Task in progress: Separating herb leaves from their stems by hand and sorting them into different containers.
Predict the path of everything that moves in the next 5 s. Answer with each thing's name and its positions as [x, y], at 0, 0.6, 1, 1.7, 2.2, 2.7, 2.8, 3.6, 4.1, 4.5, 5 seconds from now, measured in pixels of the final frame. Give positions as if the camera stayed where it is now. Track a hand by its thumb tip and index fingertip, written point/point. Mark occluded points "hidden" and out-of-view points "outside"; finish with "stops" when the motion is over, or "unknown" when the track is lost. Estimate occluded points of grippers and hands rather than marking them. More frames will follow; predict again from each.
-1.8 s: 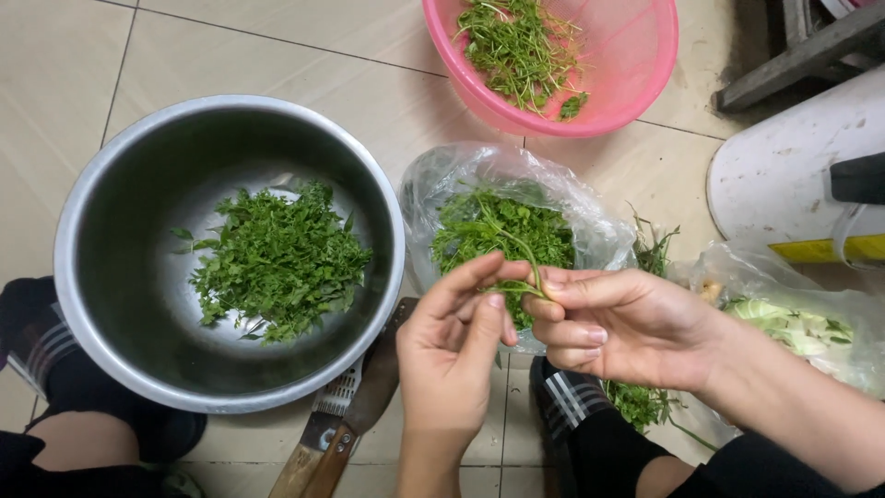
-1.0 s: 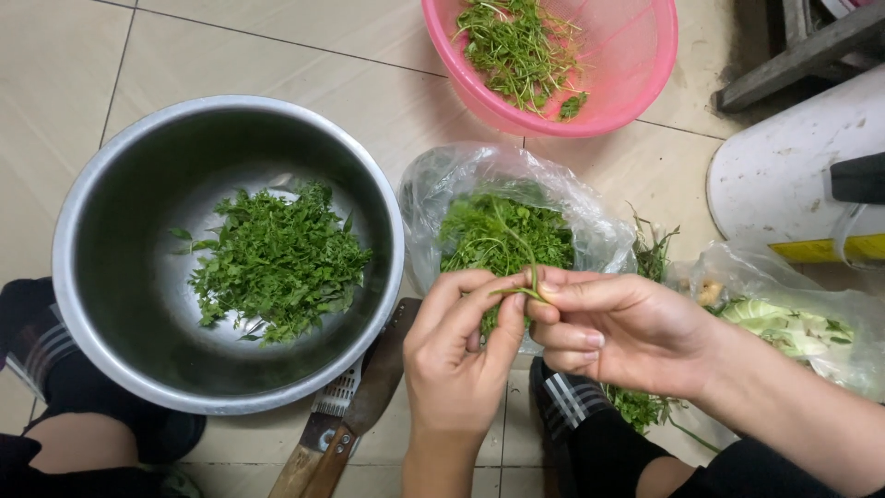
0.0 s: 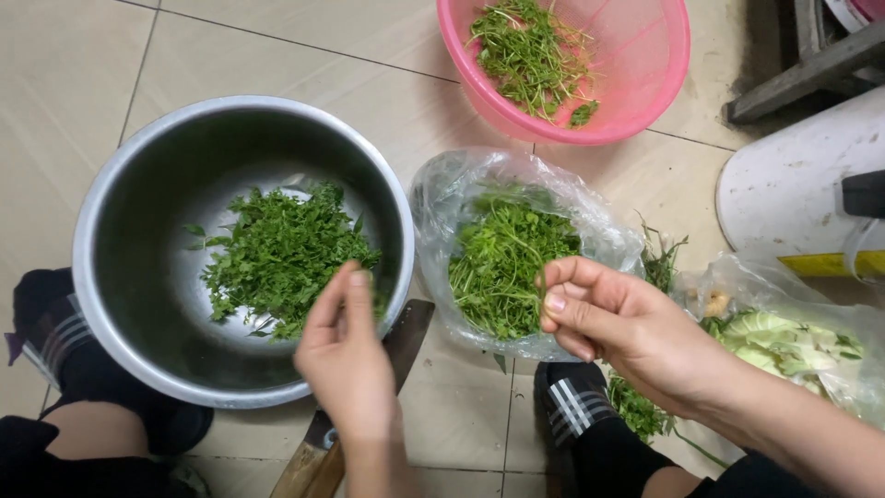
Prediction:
green herb sprig: [536, 281] [528, 289] [512, 282] [506, 284] [525, 286] [524, 283] [524, 284] [516, 294] [534, 281] [521, 293] [511, 300]
left hand: [363, 284]/[354, 266] [336, 295]/[336, 270] [481, 283]/[501, 271] [497, 294]/[502, 274] [510, 311]/[521, 284] [516, 302]/[513, 275] [514, 304]/[513, 278] [515, 309]/[511, 295] [351, 290]/[280, 266] [484, 304]/[485, 267] [492, 317]/[490, 292]
right hand: [555, 304]/[536, 294] [545, 316]/[531, 297] [545, 312]/[534, 290] [530, 306]/[522, 301] [536, 307]/[535, 301] [538, 305]/[541, 301] [538, 305]/[540, 300] [533, 316]/[530, 305] [545, 294]/[537, 298] [536, 314]/[529, 304] [534, 323]/[527, 315]

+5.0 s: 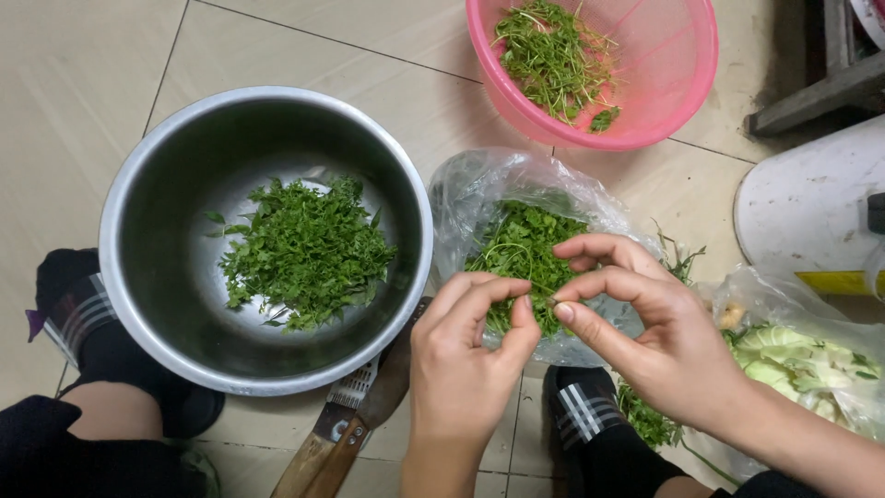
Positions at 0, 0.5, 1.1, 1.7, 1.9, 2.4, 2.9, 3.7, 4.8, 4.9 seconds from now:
bunch of leafy green herbs: [527, 257] [527, 257] [527, 257] [527, 257] [527, 257] [527, 257] [522, 271] [541, 269] [585, 249] [585, 249]
left hand: [525, 313]/[524, 287] [515, 313]/[517, 293] [325, 288]/[309, 270] [354, 297]/[308, 277] [418, 287]/[383, 251] [450, 303]/[425, 261] [547, 328]/[541, 291] [506, 315]/[498, 281] [513, 291]/[499, 263] [517, 292]/[503, 264]
right hand: [566, 321]/[559, 313] [559, 326]/[556, 320] [634, 180]/[643, 176] [608, 181]/[603, 178] [592, 260]/[582, 251] [553, 282]/[562, 260] [567, 270]/[572, 265] [558, 302]/[545, 256] [567, 255]/[563, 252] [566, 250]/[563, 246]

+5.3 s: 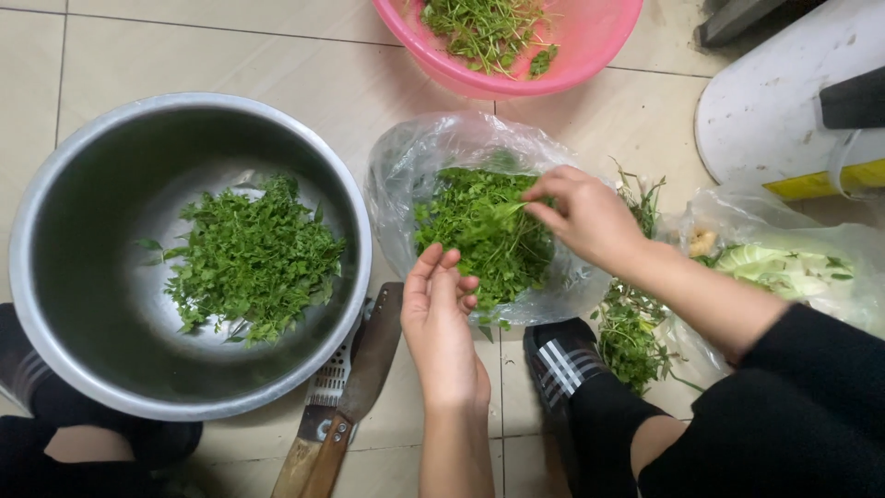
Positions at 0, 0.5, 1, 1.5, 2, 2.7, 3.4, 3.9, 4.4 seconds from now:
green herb sprig: [503, 213] [495, 220] [476, 251] [473, 255] [497, 264] [502, 254] [495, 244] [494, 253] [494, 260]
left hand: [455, 274]/[440, 248] [483, 271]/[479, 244] [480, 259]/[477, 243] [480, 261]/[449, 255] [511, 271]/[500, 277] [499, 293]/[485, 248] [504, 269]/[491, 248] [503, 277]/[500, 268] [502, 288]/[498, 278]
right hand: [535, 207]/[530, 201] [528, 227]/[520, 216] [517, 261]/[504, 250] [517, 243]/[504, 249] [520, 227]/[508, 229] [522, 225]/[513, 222] [520, 240]/[511, 235] [515, 251]/[507, 243] [507, 270]/[504, 253]

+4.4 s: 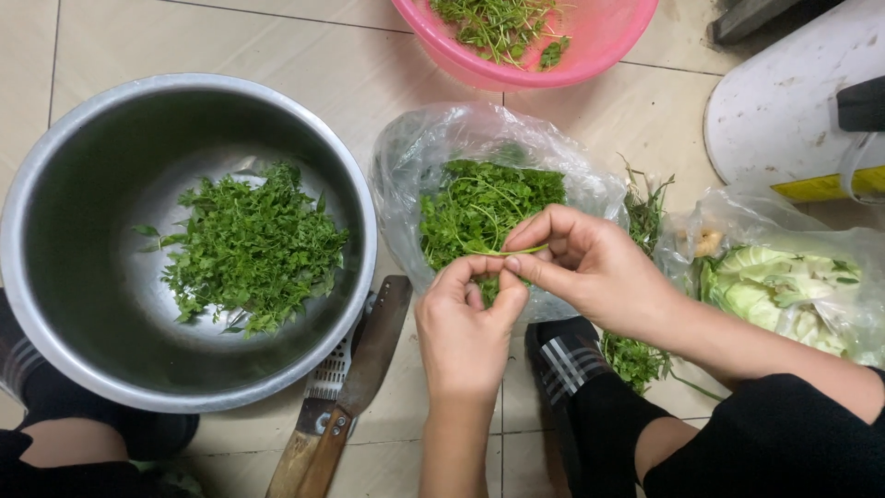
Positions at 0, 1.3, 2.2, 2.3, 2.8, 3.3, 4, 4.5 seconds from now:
green herb sprig: [503, 255] [528, 229] [508, 243] [512, 242] [512, 253] [510, 254] [533, 215] [547, 186]
left hand: [510, 283]/[506, 273] [299, 268]/[229, 268] [467, 265]/[466, 249] [454, 261]/[452, 245] [502, 266]/[505, 240] [504, 270]/[504, 256] [279, 284]/[208, 294] [533, 262]/[523, 233]
right hand: [516, 266]/[513, 248] [545, 244]/[544, 230] [533, 262]/[533, 248] [534, 260]/[534, 247] [530, 267]/[532, 257] [530, 268]/[522, 254] [547, 223]/[539, 225] [560, 177]/[550, 170]

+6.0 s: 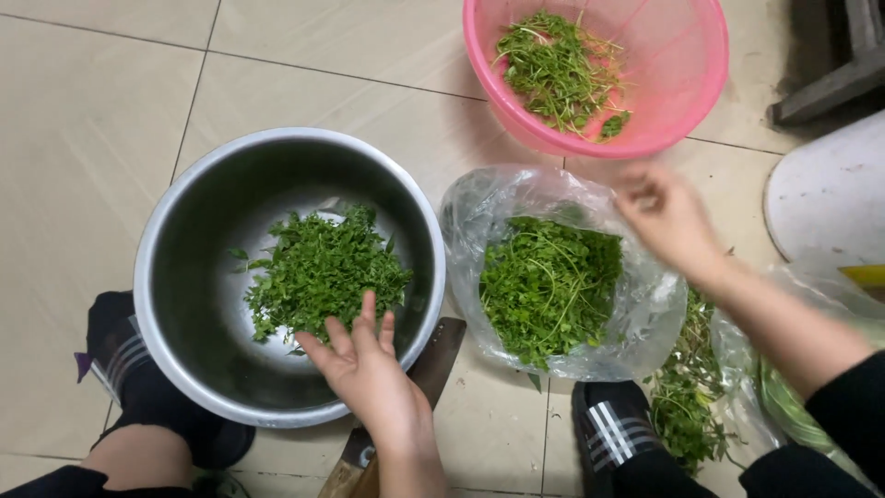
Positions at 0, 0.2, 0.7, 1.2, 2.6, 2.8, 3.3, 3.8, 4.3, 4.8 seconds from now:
green herb sprig: hidden hidden hidden [554, 254] [625, 265] [611, 269] [615, 277] [634, 276] [622, 278] [617, 291]
left hand: [364, 324]/[300, 337] [400, 327]/[349, 314] [464, 400]/[435, 364] [461, 378]/[437, 340] [571, 297]/[562, 261] [567, 313]/[561, 292] [566, 316]/[562, 308] [518, 275]/[516, 251] [600, 308]/[604, 263] [588, 308]/[594, 292]
right hand: [621, 202]/[618, 178] [609, 277]/[601, 268] [567, 280]/[561, 274] [550, 273]/[547, 272] [649, 269]/[638, 274] [645, 276]/[633, 282] [654, 277]/[639, 283] [659, 282]/[647, 295] [643, 284]/[636, 293] [632, 294]/[626, 307]

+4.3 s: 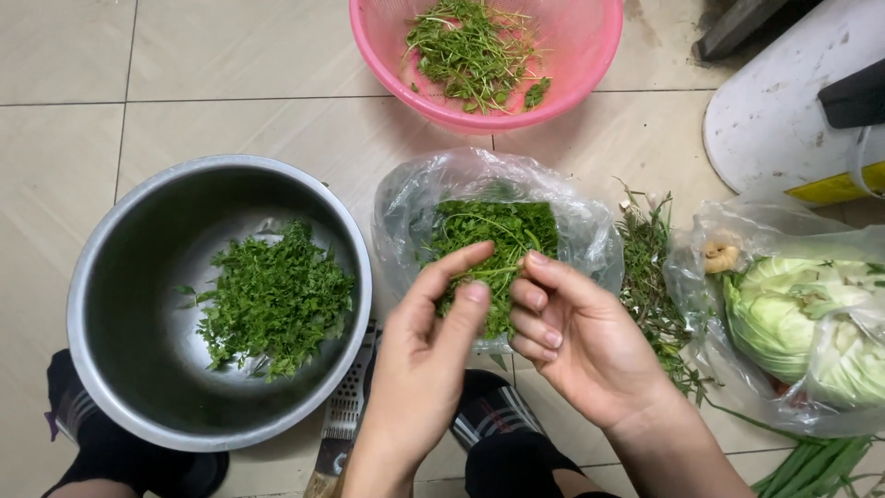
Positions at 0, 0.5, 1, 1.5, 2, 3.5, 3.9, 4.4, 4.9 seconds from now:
green herb sprig: [517, 263] [506, 278] [498, 279] [495, 283] [538, 249] [485, 270] [505, 160] hidden hidden
left hand: [482, 300]/[490, 253] [473, 302]/[480, 284] [461, 293]/[459, 280] [461, 304]/[462, 292] [287, 300]/[270, 277] [440, 292]/[442, 276] [307, 275]/[320, 274] [231, 316]/[209, 314] [289, 303]/[279, 282]
right hand: [540, 265]/[532, 276] [525, 278]/[523, 292] [510, 286]/[506, 299] [504, 291]/[501, 301] [551, 260]/[536, 266] [513, 272]/[495, 280] [494, 180]/[482, 195] [518, 108]/[532, 61] [525, 254]/[522, 254]

